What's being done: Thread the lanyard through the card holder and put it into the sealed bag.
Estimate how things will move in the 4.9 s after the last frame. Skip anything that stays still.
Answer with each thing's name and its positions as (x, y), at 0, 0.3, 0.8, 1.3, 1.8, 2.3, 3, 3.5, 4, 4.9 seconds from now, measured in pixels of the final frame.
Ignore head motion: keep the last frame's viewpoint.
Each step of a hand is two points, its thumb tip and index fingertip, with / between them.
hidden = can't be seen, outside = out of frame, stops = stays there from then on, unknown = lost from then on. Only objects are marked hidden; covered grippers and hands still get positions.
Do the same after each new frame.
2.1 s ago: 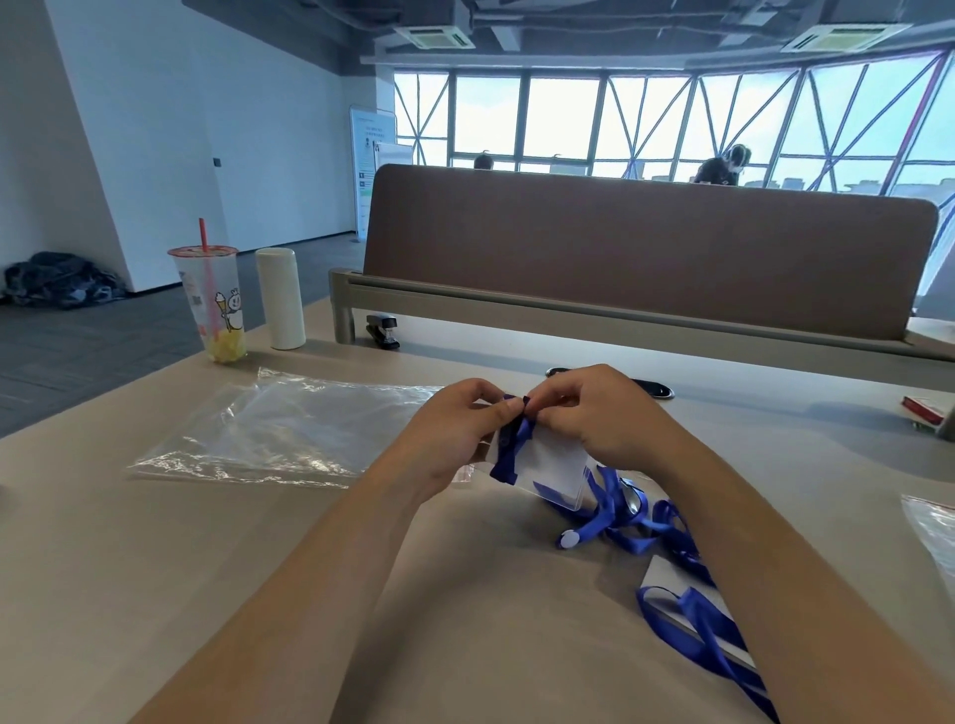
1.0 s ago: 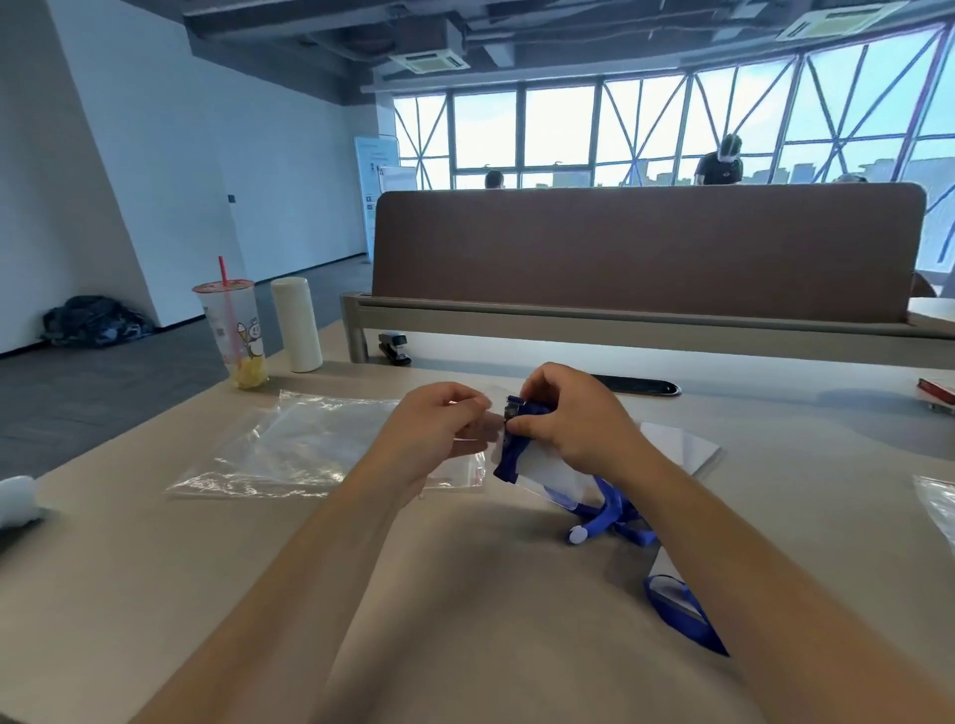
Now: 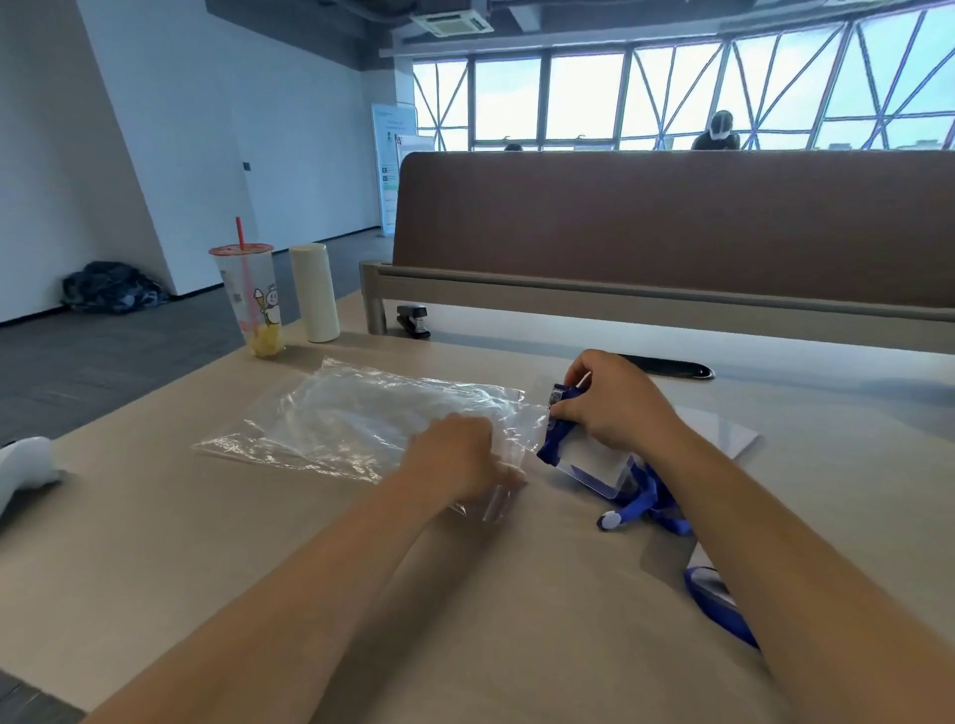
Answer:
card holder wrapped in blue lanyard: (579, 448) (584, 445) (601, 439) (581, 443) (549, 432) (517, 444) (501, 473) (501, 485) (464, 414) (472, 426)
clear zip bag: (403, 428) (406, 426) (411, 424) (415, 425) (430, 428) (434, 427) (426, 434) (440, 440) (475, 399) (464, 406)
left hand: (530, 473)/(485, 459) (509, 456)/(492, 461) (505, 432)/(504, 425) (520, 440)/(519, 436) (526, 415)/(525, 424) (499, 387)/(505, 395) (487, 438)/(486, 433) (493, 492)/(459, 483) (412, 347)/(441, 347) (455, 348)/(452, 351)
right hand: (550, 406)/(564, 386) (552, 402)/(566, 382) (567, 392)/(579, 369) (559, 396)/(580, 395) (557, 386)/(565, 407) (527, 400)/(524, 404) (563, 380)/(546, 387) (568, 399)/(550, 403) (578, 322)/(558, 323) (487, 363)/(491, 361)

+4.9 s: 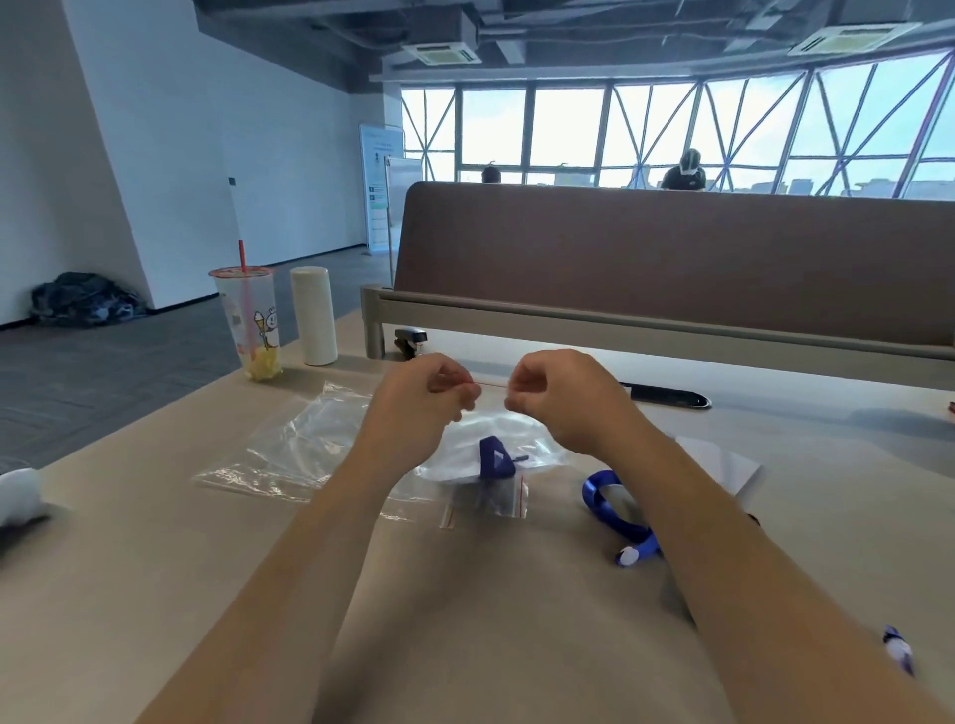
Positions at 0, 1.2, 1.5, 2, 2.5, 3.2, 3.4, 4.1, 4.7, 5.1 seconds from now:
card holder wrapped in blue lanyard: (489, 460) (500, 483) (499, 487) (492, 486) (483, 481) (480, 492) (484, 493) (477, 493) (466, 483) (462, 489)
clear zip bag: (485, 440) (512, 465) (512, 469) (508, 470) (496, 459) (498, 470) (498, 469) (489, 471) (486, 451) (486, 455)
left hand: (473, 381)/(470, 383) (470, 396)/(476, 398) (474, 397)/(476, 399) (473, 396)/(477, 405) (458, 398)/(463, 409) (470, 425)/(469, 424) (476, 423)/(475, 418) (483, 414)/(479, 408) (458, 400)/(484, 408) (466, 402)/(476, 394)
right hand: (505, 396)/(509, 394) (493, 401)/(492, 402) (484, 404)/(482, 405) (491, 411)/(490, 415) (509, 414)/(507, 418) (520, 427)/(516, 428) (518, 427)/(511, 429) (528, 418)/(520, 419) (550, 396)/(552, 401) (561, 388)/(559, 399)

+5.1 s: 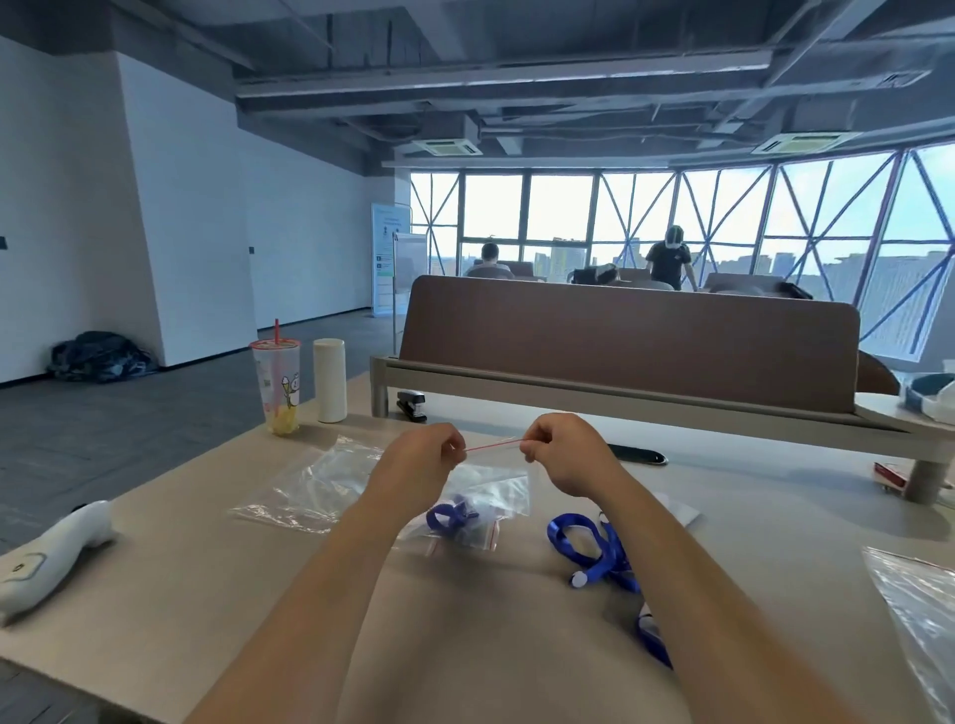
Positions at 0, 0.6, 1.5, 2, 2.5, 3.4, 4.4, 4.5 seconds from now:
card holder wrapped in blue lanyard: (448, 519) (450, 509) (485, 479) (643, 496) outside outside outside outside
clear zip bag: (467, 493) (462, 491) (512, 407) (683, 408) outside outside outside outside
left hand: (453, 451)/(461, 446) (416, 444)/(419, 443) (450, 315)/(454, 313) (582, 277)/(589, 282) (918, 298)/(926, 312) (929, 478)/(933, 496) (865, 551)/(867, 546) (867, 546)/(869, 533)
right hand: (524, 441)/(522, 450) (553, 427)/(543, 436) (598, 308)/(594, 316) (801, 272)/(802, 281) outside outside outside outside

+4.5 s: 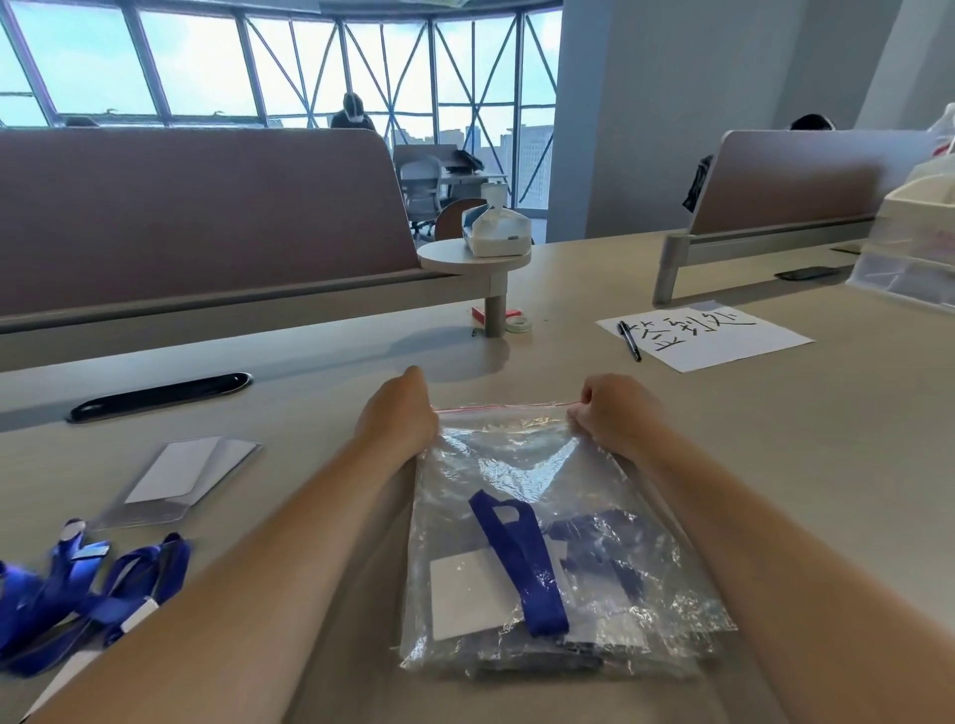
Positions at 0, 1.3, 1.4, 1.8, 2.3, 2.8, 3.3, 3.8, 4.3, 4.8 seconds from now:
card holder wrapped in blue lanyard: (510, 582) (541, 531) (541, 531) (541, 531) (541, 531) (541, 531) (541, 531) hidden hidden hidden
clear zip bag: (537, 537) (538, 478) stops
clear card holder with white card: (173, 475) (151, 477) (155, 478) (133, 477) (43, 459) outside outside outside outside outside
blue lanyard: (40, 593) (40, 593) (40, 593) (40, 593) (40, 593) (40, 593) (11, 610) outside outside outside
left hand: (421, 411)/(421, 397) (2, 493)/outside (13, 491)/(6, 494) (29, 500)/(27, 502) outside outside outside outside outside outside
right hand: (577, 412)/(587, 414) (118, 527)/(153, 452) (118, 534)/(165, 448) (112, 512)/(159, 483) (51, 414)/(46, 421) outside outside outside outside outside

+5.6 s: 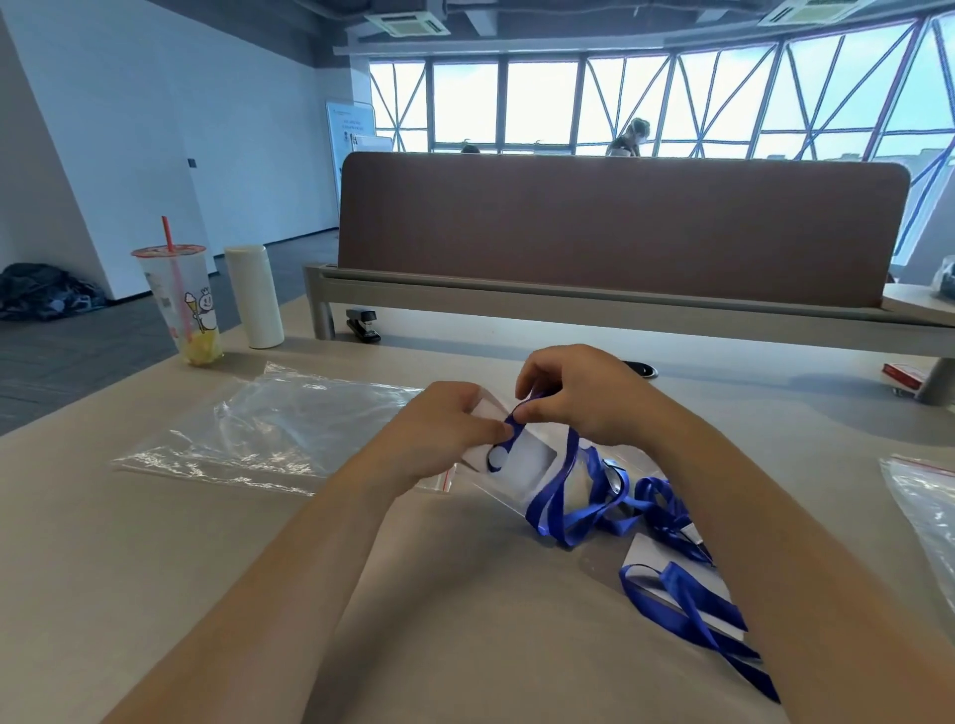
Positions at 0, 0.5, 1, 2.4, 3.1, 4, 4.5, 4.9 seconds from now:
clear card holder with white card: (506, 454) (472, 397) (454, 376) (463, 366) (470, 391) (519, 469) (534, 468) (542, 464)
blue lanyard: (555, 485) (546, 438) (484, 421) (475, 393) (477, 403) (497, 454) (514, 448) (521, 452)
clear zip bag: (298, 430) (298, 430) (298, 430) (298, 430) (298, 430) (298, 430) (331, 429) (347, 424)
left hand: (513, 420)/(505, 413) (463, 372)/(467, 365) (431, 356)/(432, 348) (440, 356)/(441, 348) (455, 372)/(463, 368) (501, 405)/(498, 393) (444, 443)/(448, 433) (474, 471)/(445, 460)
right hand: (513, 407)/(516, 396) (524, 385)/(510, 390) (486, 438)/(483, 460) (499, 426)/(485, 425) (514, 408)/(508, 404) (520, 405)/(515, 398) (539, 408)/(537, 413) (541, 413)/(539, 417)

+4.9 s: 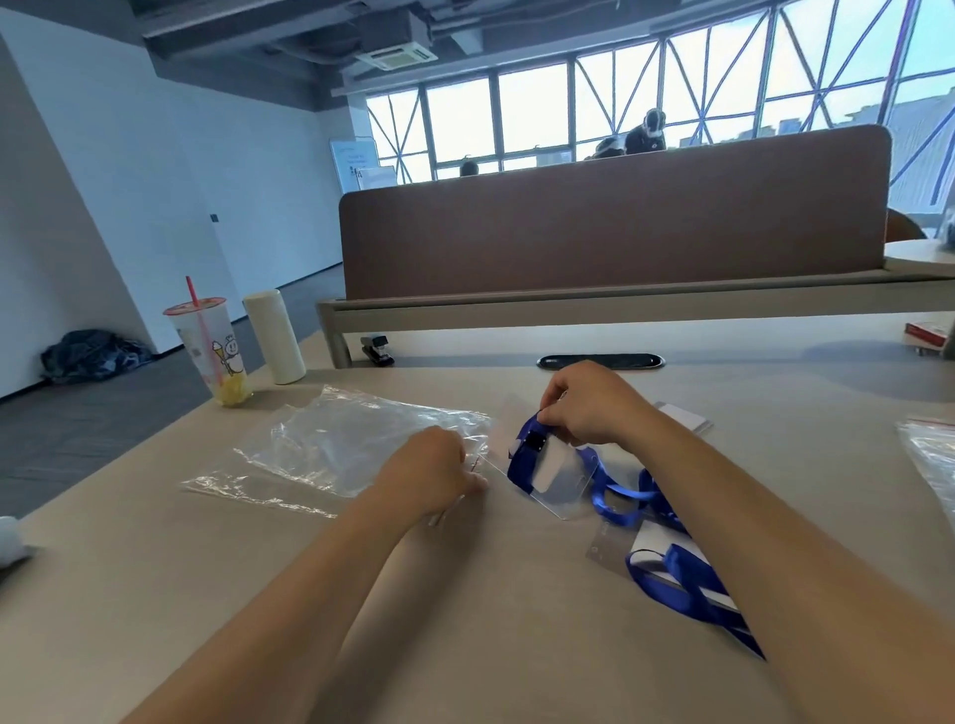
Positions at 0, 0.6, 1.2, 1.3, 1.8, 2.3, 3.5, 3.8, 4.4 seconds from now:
clear card holder with white card: (546, 463) (553, 451) (538, 430) (537, 432) (556, 439) (516, 451) (495, 467) (485, 493) (471, 461)
blue lanyard: (527, 454) (537, 438) (530, 421) (529, 424) (546, 437) (506, 443) (492, 452) (495, 470) (478, 458)
clear zip bag: (366, 445) (379, 441) (379, 449) (381, 451) (402, 452) (419, 446) (447, 446) (445, 461) (455, 442)
left hand: (484, 477)/(457, 469) (460, 445)/(463, 454) (486, 457)/(477, 442) (491, 455)/(480, 440) (471, 441)/(478, 447) (483, 417)/(491, 423) (488, 386)/(488, 400) (478, 433)/(469, 438) (398, 439)/(421, 424)
right hand: (540, 414)/(540, 418) (554, 401)/(551, 404) (546, 380)/(545, 379) (542, 381)/(541, 380) (544, 394)/(545, 389) (517, 401)/(518, 403) (520, 397)/(516, 362) (534, 403)/(526, 408) (546, 381)/(530, 388)

